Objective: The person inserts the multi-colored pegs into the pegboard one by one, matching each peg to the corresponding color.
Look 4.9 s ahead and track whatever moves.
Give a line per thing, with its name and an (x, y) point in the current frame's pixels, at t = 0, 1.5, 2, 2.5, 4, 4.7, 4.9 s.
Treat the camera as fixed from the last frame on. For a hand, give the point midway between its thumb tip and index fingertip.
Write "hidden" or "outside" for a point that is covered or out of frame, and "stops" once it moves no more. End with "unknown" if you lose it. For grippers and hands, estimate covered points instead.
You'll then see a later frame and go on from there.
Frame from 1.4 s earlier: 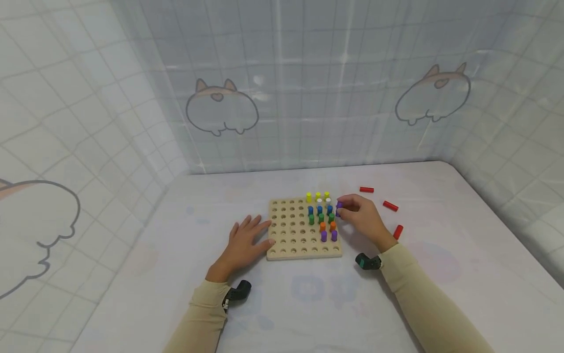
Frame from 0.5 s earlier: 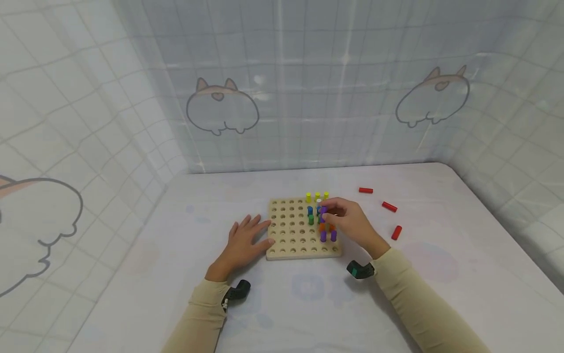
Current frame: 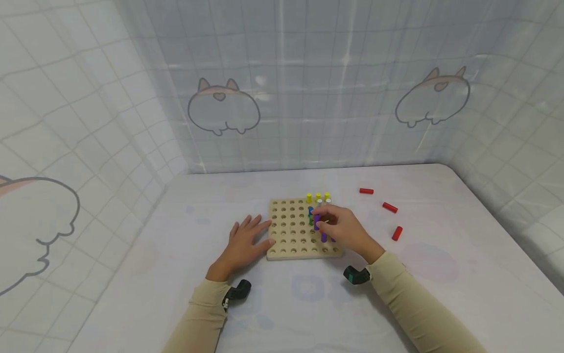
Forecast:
purple peg: (316, 223) (313, 234) stops
right hand: (307, 221) (303, 235) (303, 236) (302, 234) (385, 213) (388, 228) (387, 230)

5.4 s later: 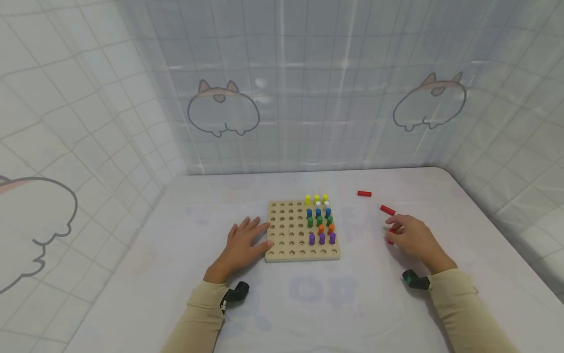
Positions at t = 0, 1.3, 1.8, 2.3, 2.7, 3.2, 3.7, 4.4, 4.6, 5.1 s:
red peg: (392, 234) (363, 228) (350, 232) (341, 240) (340, 241) (338, 244) (336, 245) stops
right hand: (379, 232) (356, 223) (342, 229) (332, 238) (331, 241) (329, 243) (327, 245) (328, 245) (334, 237) (367, 210)

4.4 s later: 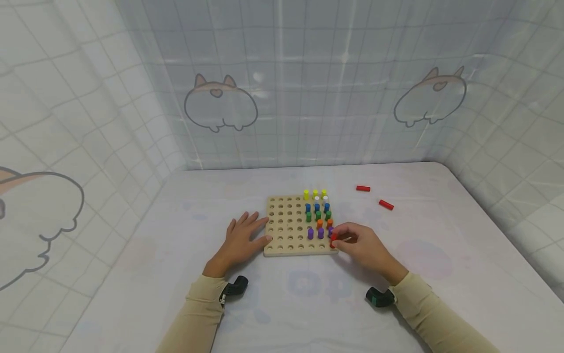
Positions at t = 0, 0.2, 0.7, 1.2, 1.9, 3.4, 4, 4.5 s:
red peg: (386, 205) (386, 205) (386, 205) (386, 205) (384, 204) (338, 215) (331, 221) (328, 227)
right hand: (325, 241) (332, 232) (364, 206) (386, 193) (377, 205) (329, 211) (322, 217) (320, 225)

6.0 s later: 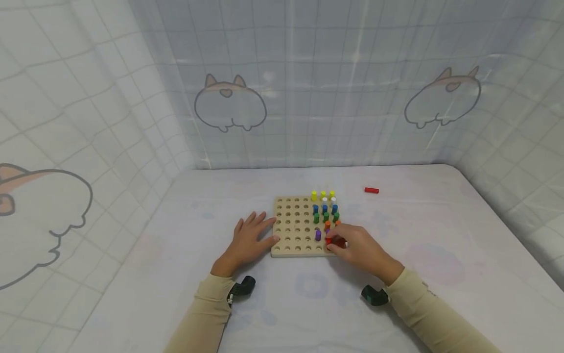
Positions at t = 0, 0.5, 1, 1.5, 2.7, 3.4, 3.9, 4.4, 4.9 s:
red peg: (372, 190) (372, 190) (372, 190) (372, 190) (370, 191) (376, 190) (374, 190) (364, 198) (360, 202)
right hand: (319, 249) (329, 233) (352, 209) (371, 193) (366, 194) (370, 191) (367, 191) (357, 192) (351, 197)

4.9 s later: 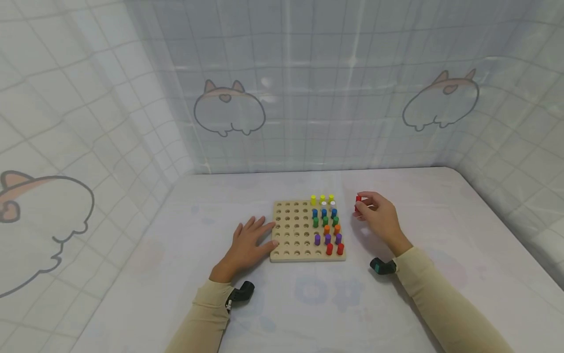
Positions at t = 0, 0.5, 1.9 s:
red peg: (358, 204) (345, 210) (319, 248)
right hand: (350, 200) (337, 207) (309, 251)

